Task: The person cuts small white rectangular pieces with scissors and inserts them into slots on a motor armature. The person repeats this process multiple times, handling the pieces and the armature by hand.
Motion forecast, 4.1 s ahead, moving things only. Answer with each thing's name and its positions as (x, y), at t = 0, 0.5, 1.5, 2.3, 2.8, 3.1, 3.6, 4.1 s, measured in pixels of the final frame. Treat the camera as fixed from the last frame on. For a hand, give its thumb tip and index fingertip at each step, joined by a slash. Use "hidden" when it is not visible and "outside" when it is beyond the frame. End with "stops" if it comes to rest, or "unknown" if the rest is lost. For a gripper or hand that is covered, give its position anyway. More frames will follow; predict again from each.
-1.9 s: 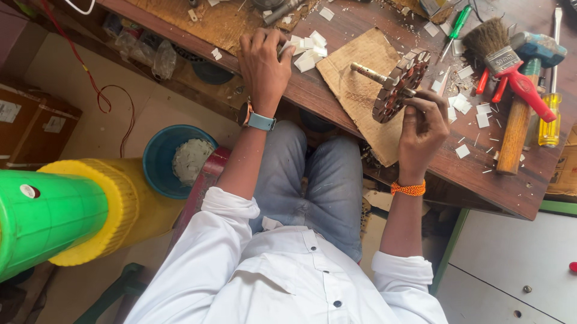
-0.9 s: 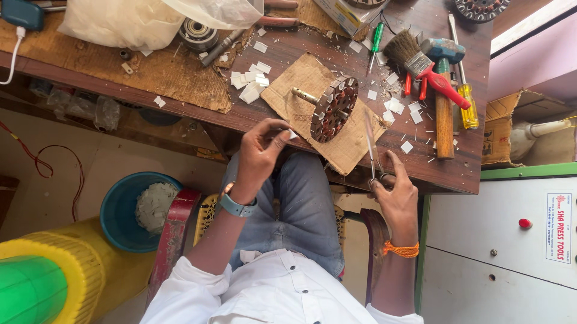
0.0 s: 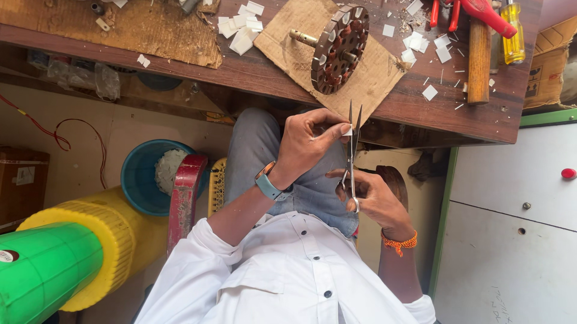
steel scissors: (352, 160) (351, 155) (387, 62) (382, 71) stops
small white rectangular piece: (348, 131) (349, 128) (331, 132) (340, 146) (347, 155) (346, 157) (353, 161) (358, 148)
left hand: (346, 127)/(347, 124) (346, 124)/(348, 124) (327, 132)/(324, 131) (339, 138)/(339, 139) (337, 148)/(342, 152) (338, 147)/(342, 153) (348, 155)/(351, 113) (354, 175)/(343, 109)
right hand: (343, 211)/(329, 180) (340, 206)/(333, 176) (399, 96)/(404, 86) (344, 139)/(345, 136) (351, 151)/(350, 146) (349, 151)/(349, 147) (355, 155)/(360, 152) (364, 141)/(367, 138)

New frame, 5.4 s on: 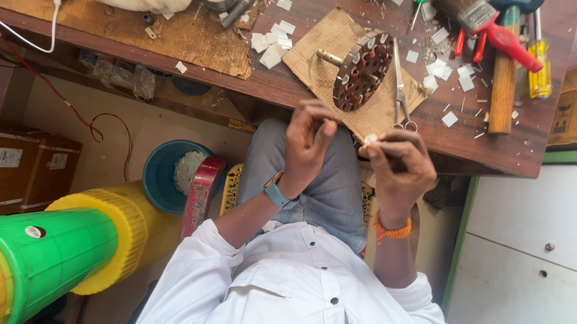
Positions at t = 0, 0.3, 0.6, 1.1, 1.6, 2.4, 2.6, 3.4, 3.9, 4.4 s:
motor armature with shaft: (362, 71) (362, 69) (372, 58) (369, 60) (361, 67) (363, 55) (361, 49) (361, 67) stops
steel scissors: (400, 93) (400, 93) (400, 93) (400, 93) (400, 93) (400, 93) (400, 93) (400, 93) (400, 93) (410, 80)
small white rectangular piece: (371, 140) (371, 100) (391, 74) (374, 64) (375, 59) (376, 50) hidden hidden hidden hidden
left hand: (342, 128)/(338, 117) (350, 101)/(338, 66) (361, 81)/(356, 35) (362, 76)/(361, 30) (366, 75)/(366, 26) (367, 80)/(365, 33) (367, 79)/(365, 32) (283, 55)/(272, 49) (275, 50)/(258, 65) (271, 49)/(254, 51)
right hand: (366, 142)/(373, 141) (373, 104)/(378, 103) (397, 76)/(398, 77) (383, 65)/(383, 64) (370, 50)/(373, 46) (380, 54)/(384, 46) (379, 51)/(380, 42) (388, 65)/(391, 62) (437, 112)/(447, 114) (417, 119)/(428, 107)

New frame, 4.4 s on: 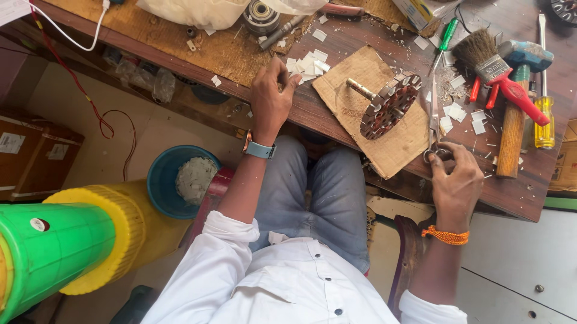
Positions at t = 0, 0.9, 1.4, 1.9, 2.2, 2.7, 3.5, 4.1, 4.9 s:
steel scissors: (434, 121) (440, 192) (400, 207) (397, 203) (395, 200) (397, 198) (435, 140) (446, 135) (446, 135)
small white rectangular piece: (292, 76) (364, 131) (386, 172) (388, 175) (387, 174) (388, 180) (365, 165) (383, 181) (372, 210)
left hand: (302, 75)/(286, 75) (361, 129)/(365, 120) (384, 169)/(385, 164) (385, 173)/(388, 167) (386, 170)/(387, 168) (386, 172)/(385, 172) (361, 162)/(363, 162) (376, 181)/(376, 177) (377, 212)/(368, 205)
right hand: (431, 155)/(443, 146) (407, 209)/(412, 186) (359, 250)/(346, 217) (362, 249)/(350, 215) (358, 246)/(351, 219) (359, 246)/(352, 212) (430, 163)/(443, 150) (384, 186)/(390, 174) (376, 210)/(383, 207)

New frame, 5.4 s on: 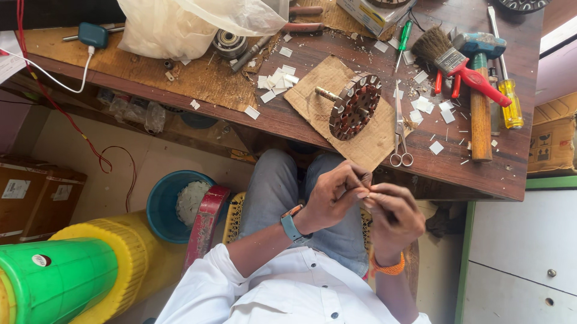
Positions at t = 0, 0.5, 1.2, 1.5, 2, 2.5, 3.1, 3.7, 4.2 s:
motor armature with shaft: (355, 106) (354, 105) (345, 97) (347, 97) (345, 96) (353, 91) (364, 82) (361, 80) (360, 89)
small white rectangular piece: (368, 193) (380, 126) (350, 95) (347, 76) hidden hidden hidden hidden hidden
left hand: (368, 192)/(359, 189) (348, 129)/(335, 105) (344, 114)/(337, 77) (345, 109)/(341, 71) (343, 108)/(345, 67) (352, 105)/(350, 67) (363, 74)/(350, 73) (360, 77)/(350, 74) (275, 106)/(264, 93)
right hand: (365, 192)/(375, 194) (383, 130)/(382, 132) (354, 98)/(355, 97) (351, 83)/(352, 81) (354, 85)/(357, 82) (354, 85)/(359, 76) (368, 108)/(368, 96) (364, 110)/(364, 94) (366, 106)/(364, 98)

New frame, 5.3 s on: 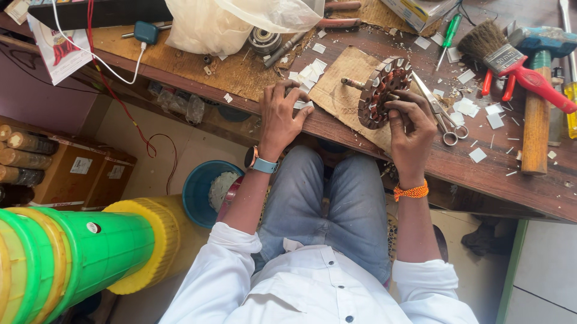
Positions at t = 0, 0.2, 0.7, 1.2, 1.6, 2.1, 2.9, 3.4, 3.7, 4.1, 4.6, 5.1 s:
steel scissors: (438, 110) (438, 110) (439, 112) (444, 114) (442, 108) (530, 179) (392, 189) (390, 186) (391, 186) (404, 182) (441, 118) (428, 120)
small white rectangular piece: hidden hidden hidden (298, 107) (307, 110) (331, 121) (388, 160) (387, 159) (389, 159) (388, 159) (367, 157) (374, 164)
small white rectangular piece: (302, 105) (296, 103) (279, 109) stops
left hand: (311, 109)/(305, 98) (308, 102)/(302, 99) (307, 131)/(300, 101) (303, 119)/(301, 103) (309, 115)/(307, 107) (325, 124)/(329, 106) (385, 155)/(388, 149) (384, 154)/(386, 152) (387, 154)/(388, 154) (388, 153)/(392, 152) (366, 158)/(363, 158) (366, 169)/(366, 173)
right hand: (392, 109)/(388, 102) (396, 111)/(394, 103) (453, 139)/(466, 128) (461, 138)/(472, 123) (471, 131)/(471, 115) (473, 190)/(478, 173) (379, 242)/(369, 213) (378, 241)/(371, 212) (375, 236)/(373, 212) (386, 220)/(383, 209) (444, 147)/(451, 142) (379, 171)/(383, 158)

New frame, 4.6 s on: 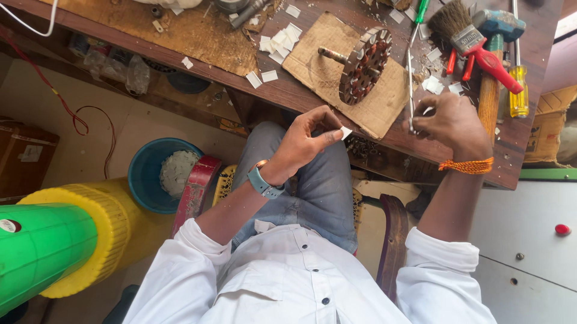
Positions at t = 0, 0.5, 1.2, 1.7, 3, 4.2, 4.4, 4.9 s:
small white rectangular piece: (345, 132) (349, 139) (359, 153) (358, 162) hidden hidden hidden hidden
left hand: (344, 133)/(341, 133) (339, 144)/(340, 148) (351, 165)/(354, 157) (361, 163)/(346, 163) (355, 77)/(356, 52) (359, 78)/(362, 34) (359, 76)/(366, 29) (282, 83)/(271, 53)
right hand: (410, 123)/(415, 119) (354, 146)/(357, 133) (363, 152)/(361, 148) (354, 169)/(363, 163) (370, 50)/(371, 44) (375, 57)/(378, 52) (374, 52)/(377, 46) (377, 54)/(377, 44)

